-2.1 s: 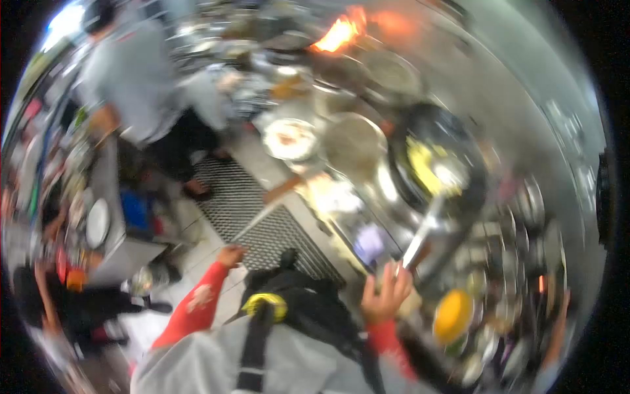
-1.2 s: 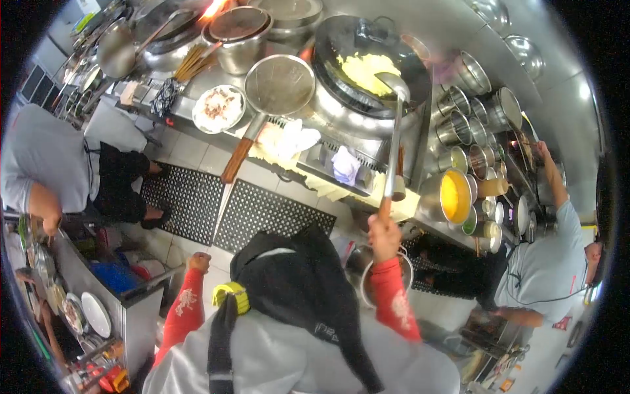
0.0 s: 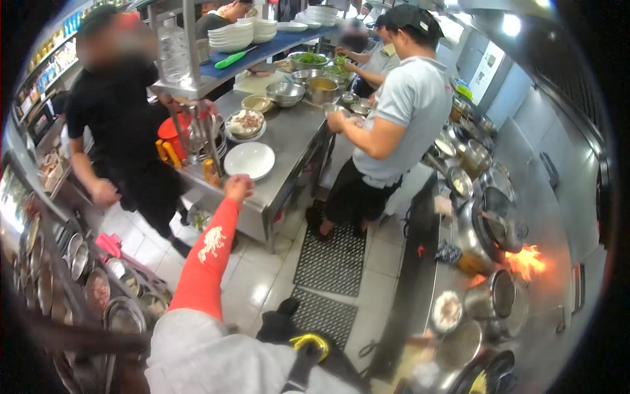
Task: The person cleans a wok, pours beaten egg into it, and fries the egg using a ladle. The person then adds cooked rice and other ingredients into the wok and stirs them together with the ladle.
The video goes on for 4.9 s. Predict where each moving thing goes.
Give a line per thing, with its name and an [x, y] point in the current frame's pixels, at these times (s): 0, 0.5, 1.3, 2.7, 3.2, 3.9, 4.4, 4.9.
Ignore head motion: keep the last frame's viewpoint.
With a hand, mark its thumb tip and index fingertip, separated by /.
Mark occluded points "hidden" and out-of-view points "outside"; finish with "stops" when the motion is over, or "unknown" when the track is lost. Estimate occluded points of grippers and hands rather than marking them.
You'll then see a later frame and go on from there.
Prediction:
steel rice bowl: [245, 123] [246, 121] [270, 129] [518, 387] [523, 375] [337, 248] [235, 120] hidden
left hand: [246, 176]/[247, 176] [237, 131]/[239, 134] [253, 139]/[251, 140] [517, 376]/[519, 375] [518, 364]/[517, 361] [305, 250]/[302, 250] [229, 133]/[231, 132] [355, 242]/[354, 247]
right hand: [360, 341]/[367, 337] [362, 307]/[366, 309] [385, 329]/[386, 339] outside unknown

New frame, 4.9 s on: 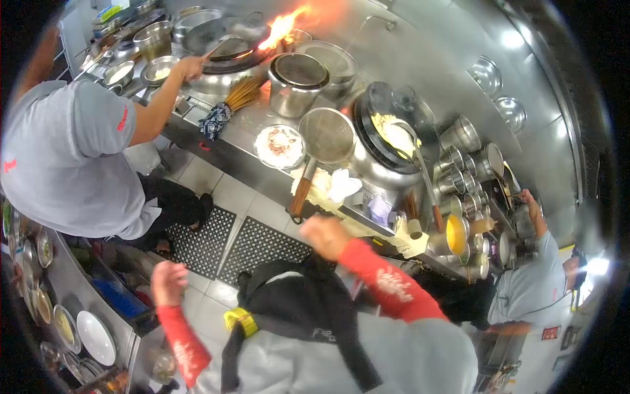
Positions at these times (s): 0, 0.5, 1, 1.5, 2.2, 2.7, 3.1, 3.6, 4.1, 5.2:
long metal ladle with wooden handle: [423, 172] [447, 165] [455, 157] [447, 149] [483, 177] [445, 153] hidden hidden hidden [417, 168]
steel rice bowl: [280, 147] [280, 147] [280, 147] [311, 134] [409, 122] [396, 114] [200, 266] [65, 355] [85, 380] hidden
small steel bowl of chopped vegetables: [66, 329] [66, 329] [66, 329] [66, 329] [66, 329] [66, 329] [66, 329] [66, 329] [64, 331] [203, 209]
left hand: [163, 265]/[169, 264] [274, 177]/[275, 177] [265, 162]/[263, 161] [290, 142]/[290, 139] [403, 113]/[401, 110] [374, 124]/[373, 126] [201, 307]/[199, 303] [73, 361]/[73, 360] [71, 328]/[66, 327] [214, 245]/[212, 240]
right hand: [307, 231]/[307, 233] [441, 203]/[446, 191] [455, 198]/[458, 185] [446, 187]/[451, 175] [475, 236]/[481, 226] [450, 195]/[455, 180] [416, 194]/[415, 177] [296, 242]/[287, 226] [284, 269]/[281, 256] [343, 245]/[347, 247]

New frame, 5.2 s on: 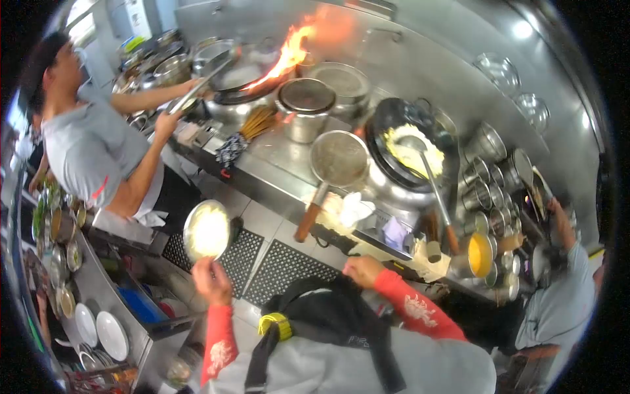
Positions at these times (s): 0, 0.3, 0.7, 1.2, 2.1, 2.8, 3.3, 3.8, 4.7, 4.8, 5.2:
long metal ladle with wooden handle: [433, 182] [433, 182] [433, 182] [433, 178] [438, 180] [453, 174] [437, 170] [439, 182] [439, 182] [439, 182] [452, 165]
large black wok: [413, 144] [413, 144] [413, 144] [413, 144] [417, 145] [415, 159] [422, 144] [426, 149] [426, 149] [426, 149] [426, 144]
small steel bowl of chopped vegetables: [208, 231] [323, 174] [345, 161] stops
folded white towel: [355, 210] [355, 210] [355, 210] [360, 203] [407, 173] [402, 210] [408, 174] [381, 199] [402, 214] [396, 207] [413, 177]
pale yellow cloth: hidden hidden hidden hidden hidden hidden hidden hidden [388, 256] [412, 234] hidden
left hand: [214, 264]/[211, 260] [329, 193]/[330, 192] [363, 189]/[363, 172] [363, 215]/[351, 191] [418, 160]/[420, 168] [415, 199]/[415, 199] [414, 163]/[416, 169] [393, 190]/[394, 194] [415, 220]/[408, 201] [410, 206]/[403, 196] [414, 158]/[421, 169]
right hand: [346, 270]/[351, 272] [402, 273]/[406, 278] [442, 285]/[439, 282] [442, 217]/[448, 203] [454, 219]/[459, 205] [471, 216]/[474, 202] [450, 207]/[452, 194] [374, 265]/[376, 263] [382, 257]/[379, 260] [417, 239]/[415, 238] [459, 214]/[465, 200]

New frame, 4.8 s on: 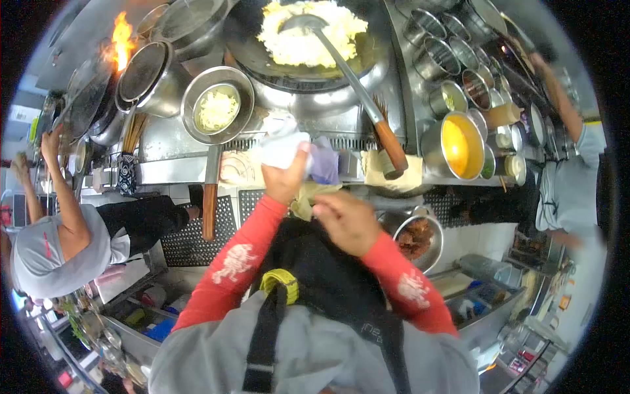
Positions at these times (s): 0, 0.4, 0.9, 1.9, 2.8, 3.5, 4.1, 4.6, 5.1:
long metal ladle with wooden handle: [349, 75] [352, 41] [360, 69] [349, 81] outside outside [319, 8] outside outside
large black wok: [310, 34] [305, 26] [310, 30] [296, 27] [306, 22] [301, 37] [292, 46] [302, 44] [300, 27]
folded white towel: [285, 150] [294, 90] [301, 82] [286, 95] [302, 83] [294, 106] [300, 100] [288, 132] [288, 80]
left hand: [302, 145]/[289, 129] [276, 65]/[302, 72] [306, 63]/[309, 68] [267, 72]/[293, 77] [309, 62]/[316, 73] [308, 90]/[311, 90] [310, 92]/[312, 91] [309, 129]/[311, 128] [300, 63]/[304, 68]
right hand: [320, 209]/[321, 199] [391, 131]/[398, 97] [408, 147]/[411, 114] [431, 140]/[398, 118] unknown

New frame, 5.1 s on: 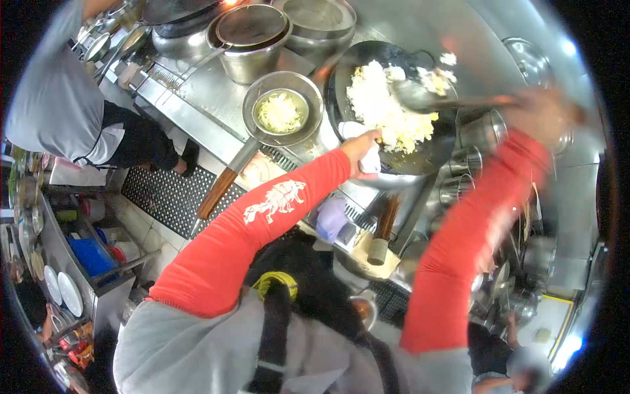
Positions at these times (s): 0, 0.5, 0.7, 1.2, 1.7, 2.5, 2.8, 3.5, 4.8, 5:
long metal ladle with wooden handle: [465, 102] [471, 111] [451, 95] [492, 117] [436, 118] [447, 120] [476, 139] [458, 123] [480, 138] [440, 114]
large black wok: [396, 108] [401, 111] [403, 112] [405, 112] [388, 122] [392, 122] [389, 109] [400, 113] [391, 133] [390, 120]
folded white towel: [362, 146] [367, 151] [364, 152] [366, 150] [356, 169] [339, 181] [355, 146] [363, 145] [357, 187] [350, 173]
left hand: [381, 142]/[378, 147] [382, 155]/[382, 155] [380, 153]/[380, 155] [380, 151]/[380, 153] [370, 172]/[371, 173] [356, 185]/[358, 186] [371, 146]/[372, 150] [376, 147]/[377, 151] [377, 169]/[380, 173] [358, 179]/[362, 182]
right hand: [535, 76]/[535, 81] [522, 66]/[519, 54] [499, 72]/[501, 63] [542, 102]/[542, 98] [512, 71]/[504, 77] [519, 70]/[518, 82] [557, 71]/[554, 80] [492, 50]/[486, 58] [551, 91]/[548, 96] [514, 80]/[516, 85]

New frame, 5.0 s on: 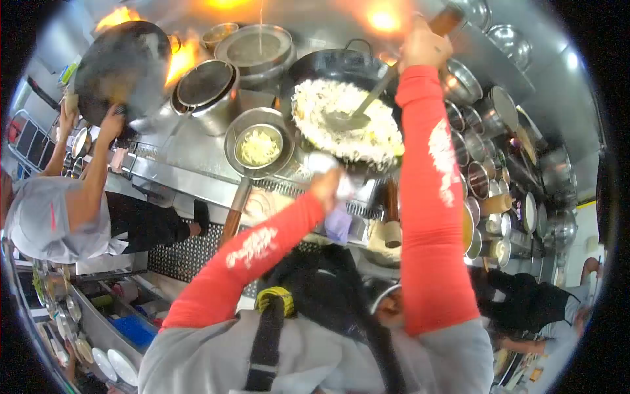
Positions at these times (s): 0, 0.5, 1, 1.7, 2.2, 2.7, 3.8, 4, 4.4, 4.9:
long metal ladle with wooden handle: [380, 87] [395, 74] [422, 90] [366, 79] [408, 63] [395, 87] [386, 66] [415, 64] [380, 73] [393, 43]
large black wok: [345, 113] [346, 129] [339, 118] [339, 100] [343, 100] [357, 100] [352, 98] stops
folded white towel: [331, 172] [316, 204] [330, 187] [328, 143] stops
left hand: [340, 175]/[344, 176] [336, 201]/[340, 199] [346, 177]/[348, 180] [340, 139]/[343, 146] [340, 139]/[342, 145] [344, 143]/[343, 144] [343, 136]/[344, 139] stops
right hand: [425, 20]/[431, 23] [441, 4]/[444, 1] [451, 5]/outside [408, 12]/[410, 15] [420, 16]/[424, 6] [408, 29]/[412, 30] [417, 13]/[417, 18] [444, 10]/[443, 17] [401, 22]/[406, 29] outside/[391, 3]

